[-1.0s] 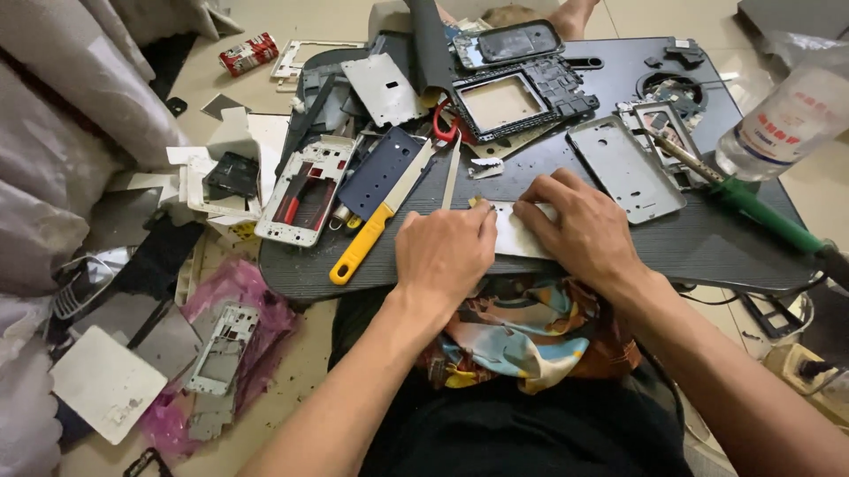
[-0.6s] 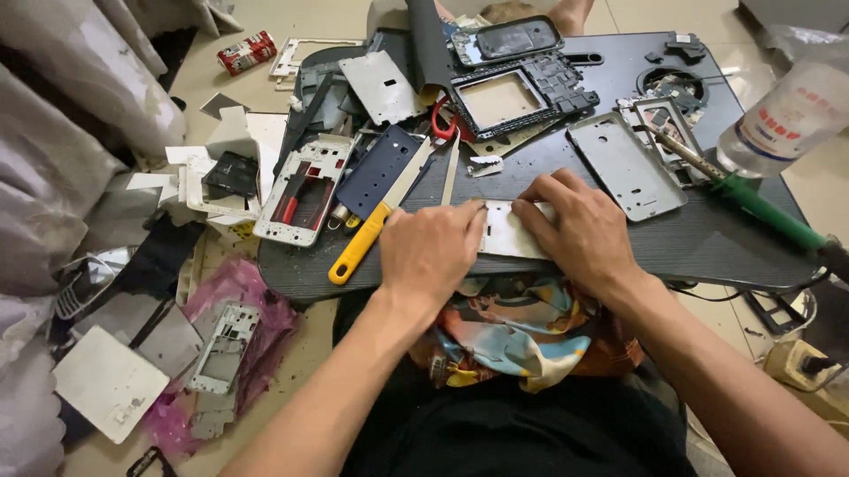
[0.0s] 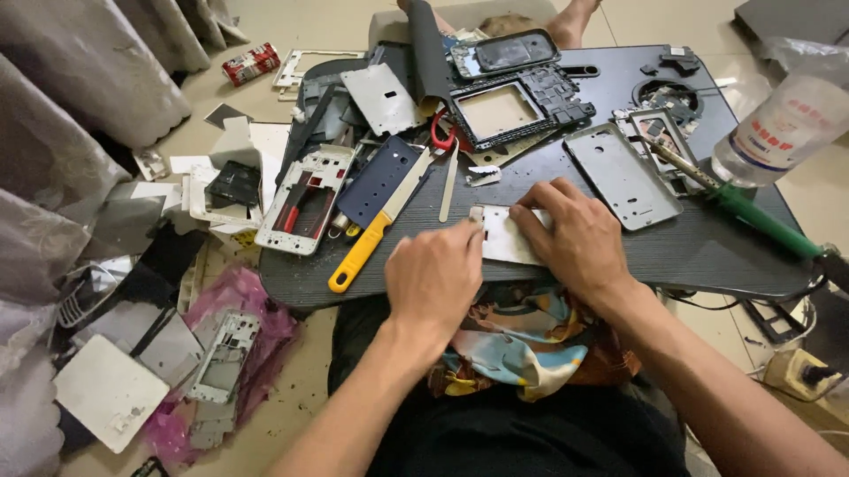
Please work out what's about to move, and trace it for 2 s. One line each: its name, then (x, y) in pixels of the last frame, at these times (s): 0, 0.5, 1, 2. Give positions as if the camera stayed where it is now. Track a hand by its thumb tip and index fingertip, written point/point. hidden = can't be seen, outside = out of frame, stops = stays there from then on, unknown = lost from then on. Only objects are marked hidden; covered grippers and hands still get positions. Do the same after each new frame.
white rectangular metal phone plate: (515, 235) (515, 233) (515, 205) (511, 207)
left hand: (480, 237)/(478, 234) (477, 232)/(480, 234) (445, 204)/(451, 202) (466, 217)/(472, 211)
right hand: (513, 212)/(523, 209) (514, 212)/(524, 209) (534, 195)/(550, 176) (492, 233)/(530, 186)

